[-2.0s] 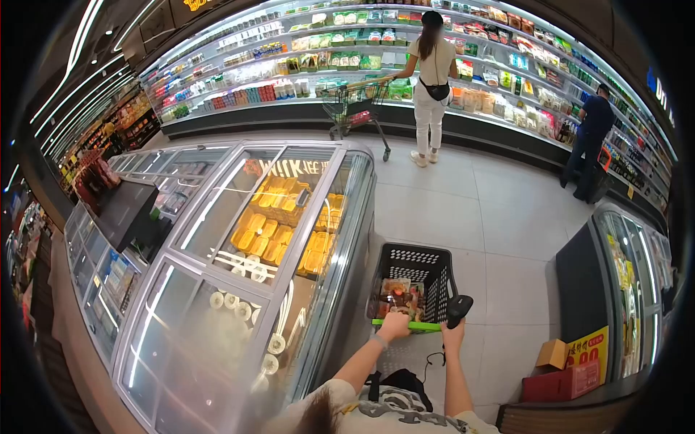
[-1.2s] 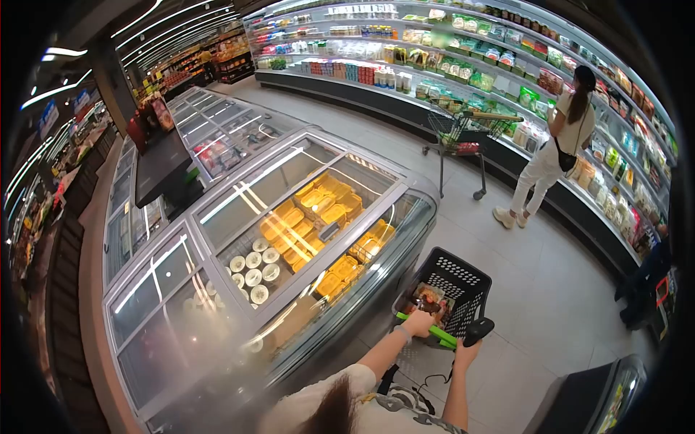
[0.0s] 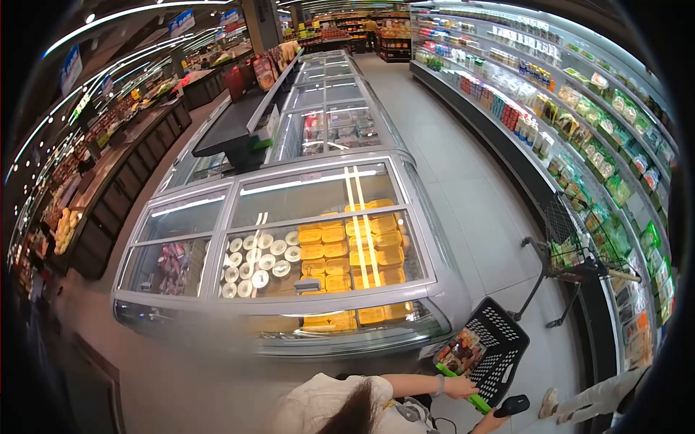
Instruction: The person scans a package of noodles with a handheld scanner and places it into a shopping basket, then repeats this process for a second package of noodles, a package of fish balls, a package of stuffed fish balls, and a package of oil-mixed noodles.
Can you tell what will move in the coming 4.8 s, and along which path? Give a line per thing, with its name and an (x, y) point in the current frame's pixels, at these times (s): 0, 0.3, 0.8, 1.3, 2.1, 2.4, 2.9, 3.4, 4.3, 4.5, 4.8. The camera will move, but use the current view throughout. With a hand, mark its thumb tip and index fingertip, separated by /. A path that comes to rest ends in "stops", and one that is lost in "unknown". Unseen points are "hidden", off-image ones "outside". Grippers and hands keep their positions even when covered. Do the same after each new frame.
black wheeled shopping basket with green handle: (483, 350) (498, 328) (509, 281) (503, 228) (481, 165) (469, 148) (444, 128) (428, 114) (408, 97) (404, 95) (400, 91)
black and orange handheld barcode scanner: (513, 406) (540, 369) (557, 301) (549, 239) (512, 171) (497, 154) (467, 128) (447, 116) (419, 100) (410, 99) (406, 94)
left hand: (466, 399)/(474, 392) (496, 376)/(503, 367) (523, 320)/(527, 310) (524, 262)/(526, 252) (501, 187)/(496, 178) (486, 169)/(482, 152) (459, 142)/(453, 129) (440, 131)/(433, 121) (412, 106)/(407, 102) (407, 102)/(403, 99) (403, 99)/(401, 95)
right hand: (496, 408)/(514, 407) (526, 378)/(541, 374) (549, 312)/(561, 304) (544, 251)/(551, 243) (512, 181)/(515, 174) (497, 161)/(500, 155) (469, 135)/(470, 130) (449, 121)/(450, 116) (420, 103)/(423, 100) (411, 104)/(413, 100) (409, 99)/(409, 94)

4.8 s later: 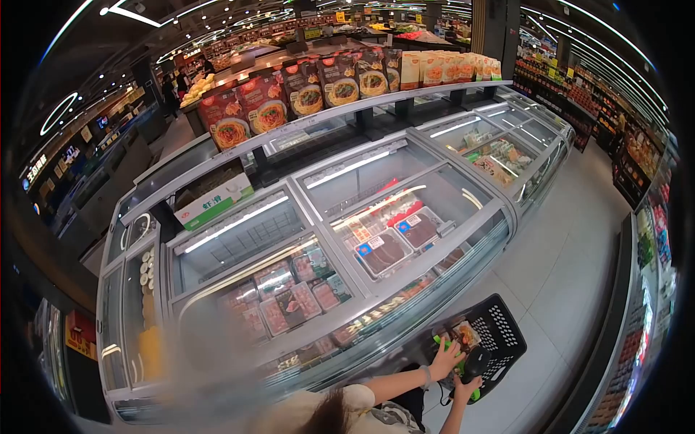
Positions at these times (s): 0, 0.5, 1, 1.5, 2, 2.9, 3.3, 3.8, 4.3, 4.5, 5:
black wheeled shopping basket with green handle: (479, 344) (514, 312) (531, 284) (545, 256) (551, 239) (560, 223) (556, 220) (553, 212) (547, 208) stops
black and orange handheld barcode scanner: (475, 363) (520, 330) (545, 306) (562, 277) (568, 259) (575, 235) (573, 231) (554, 202) (498, 179) (496, 182) (492, 183)
left hand: (451, 366)/(464, 352) (496, 337)/(511, 320) (524, 312)/(536, 296) (544, 279)/(553, 270) (554, 258)/(561, 250) (550, 244)/(551, 238) (503, 221)/(498, 218) (494, 214)/(482, 207) (495, 217)/(485, 205) (494, 219)/(484, 207) (467, 161)/(455, 162)
right hand: (454, 379)/(479, 370) (505, 345)/(522, 337) (535, 319)/(546, 311) (556, 287)/(562, 283) (564, 269)/(570, 267) (572, 245)/(576, 239) (571, 240)/(576, 235) (550, 210)/(553, 206) (502, 189)/(503, 179) (502, 191)/(501, 179) (500, 193)/(497, 181)

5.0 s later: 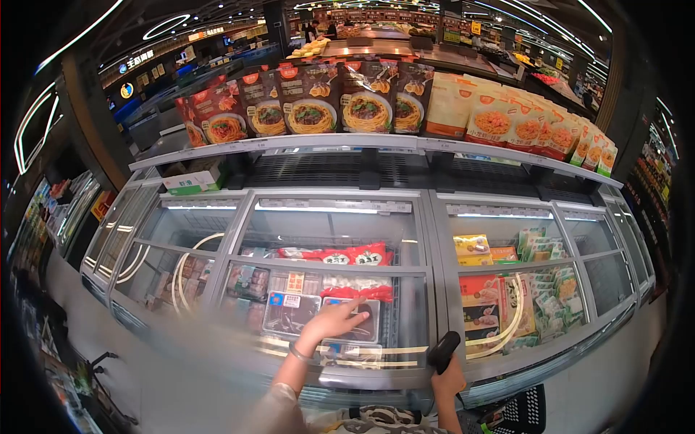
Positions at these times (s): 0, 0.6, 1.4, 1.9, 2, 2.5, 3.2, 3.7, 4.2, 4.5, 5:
black and orange handheld barcode scanner: (443, 352) (444, 345) (456, 39) (396, 96) (401, 95) (393, 96) (410, 97) (460, 86) (450, 108) (443, 114) (444, 120)
brown spaghetti pouch: (368, 99) (368, 99) (368, 99) (368, 99) (368, 99) (363, 98) (367, 99) (407, 100) (401, 145) (395, 153) (393, 159)
left hand: (368, 316)/(363, 300) (292, 119)/(289, 121) (298, 135)/(291, 129) (314, 144)/(312, 140) (319, 147)/(317, 141) (313, 160)/(310, 149) (309, 162)/(306, 153) (321, 137)/(303, 116) (317, 138)/(302, 120) (315, 142)/(301, 123) (324, 151)/(307, 127)
right hand: (440, 372)/(452, 355) (448, 359)/(464, 339) (438, 54)/(460, 46) (382, 111)/(395, 101) (387, 108)/(402, 98) (378, 110)/(387, 102) (389, 104)/(397, 102) (437, 99)/(449, 90) (433, 127)/(442, 114) (427, 136)/(434, 126) (427, 140)/(435, 130)

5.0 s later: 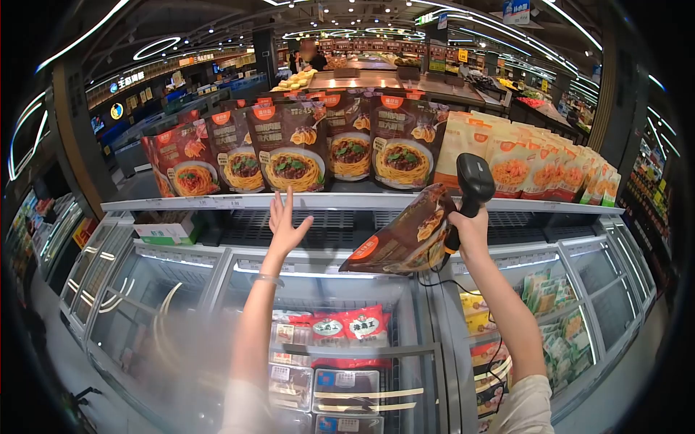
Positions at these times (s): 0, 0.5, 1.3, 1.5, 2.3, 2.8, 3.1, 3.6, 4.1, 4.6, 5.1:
black and orange handheld barcode scanner: (474, 187) (472, 319) outside outside outside outside outside outside hidden hidden hidden
brown spaghetti pouch: (404, 237) (381, 310) (282, 377) (280, 377) (356, 351) (369, 362) (398, 376) (398, 404) (445, 408) outside outside
left hand: (312, 221)/(290, 189) (332, 333)/(344, 329) outside outside (334, 396)/(348, 398) (328, 422)/(347, 429) outside outside outside outside outside
right hand: (451, 215)/(460, 199) (442, 343)/(455, 314) outside outside outside outside outside unknown

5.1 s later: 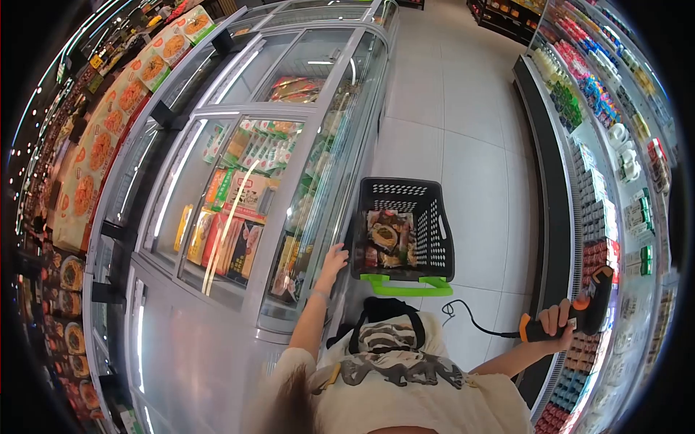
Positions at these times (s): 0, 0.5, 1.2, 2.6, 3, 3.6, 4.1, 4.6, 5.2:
black wheeled shopping basket with green handle: (403, 231) (399, 228) (399, 232) (389, 261) (383, 256) (385, 254) (394, 232) (405, 196) (404, 161)
black and orange handheld barcode scanner: (591, 306) (430, 247) (409, 269) (395, 284) (398, 283) (391, 285) (396, 259) (403, 217) (401, 168)
left hand: (344, 253)/(343, 245) (402, 286)/(396, 286) (319, 331)/(319, 323) (235, 419)/(220, 419) (236, 420)/(220, 420) (239, 417)/(220, 419) (250, 361)/(218, 353) (274, 310)/(231, 308) (275, 304)/(230, 310)
right hand: (571, 327)/(582, 297) (421, 267)/(423, 255) (407, 293)/(415, 274) (390, 304)/(400, 289) (391, 303)/(398, 290) (384, 309)/(402, 293) (390, 284)/(404, 269) (402, 244)/(412, 227) (401, 189)/(407, 176)

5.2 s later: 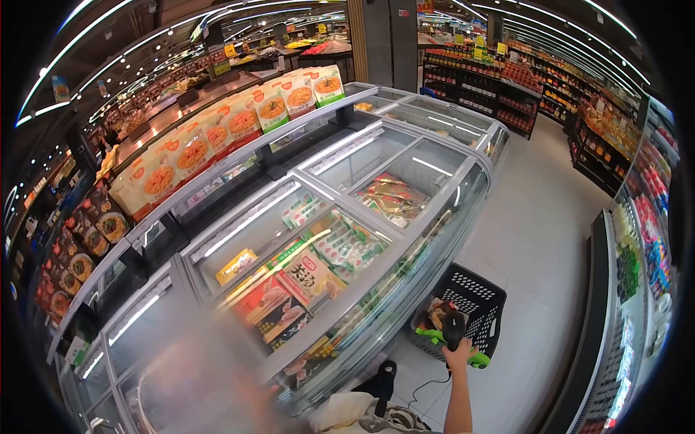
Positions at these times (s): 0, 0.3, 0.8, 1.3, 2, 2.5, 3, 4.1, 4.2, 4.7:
black wheeled shopping basket with green handle: (459, 316) (465, 295) (488, 259) (502, 228) (496, 215) (498, 213) (488, 156) hidden hidden hidden
black and orange handheld barcode scanner: (453, 330) (463, 307) (482, 266) (501, 227) (506, 212) (510, 204) (517, 100) (307, 65) (302, 69) (309, 74)
left hand: (279, 389)/(237, 370) (310, 350)/(276, 325) (397, 268)/(374, 248) (420, 259)/(393, 251) (415, 248)/(390, 244) (414, 247)/(389, 245) (401, 231)/(373, 226) (326, 188)/(300, 189) (325, 188)/(298, 190) (329, 180)/(304, 180)
right hand: (442, 349)/(454, 339) (453, 327)/(465, 317) (478, 282)/(486, 274) (500, 240)/(506, 235) (505, 224)/(510, 218) (508, 215)/(516, 209) (518, 96)/(512, 89) (307, 76)/(311, 66) (304, 80)/(306, 69) (312, 85)/(314, 73)

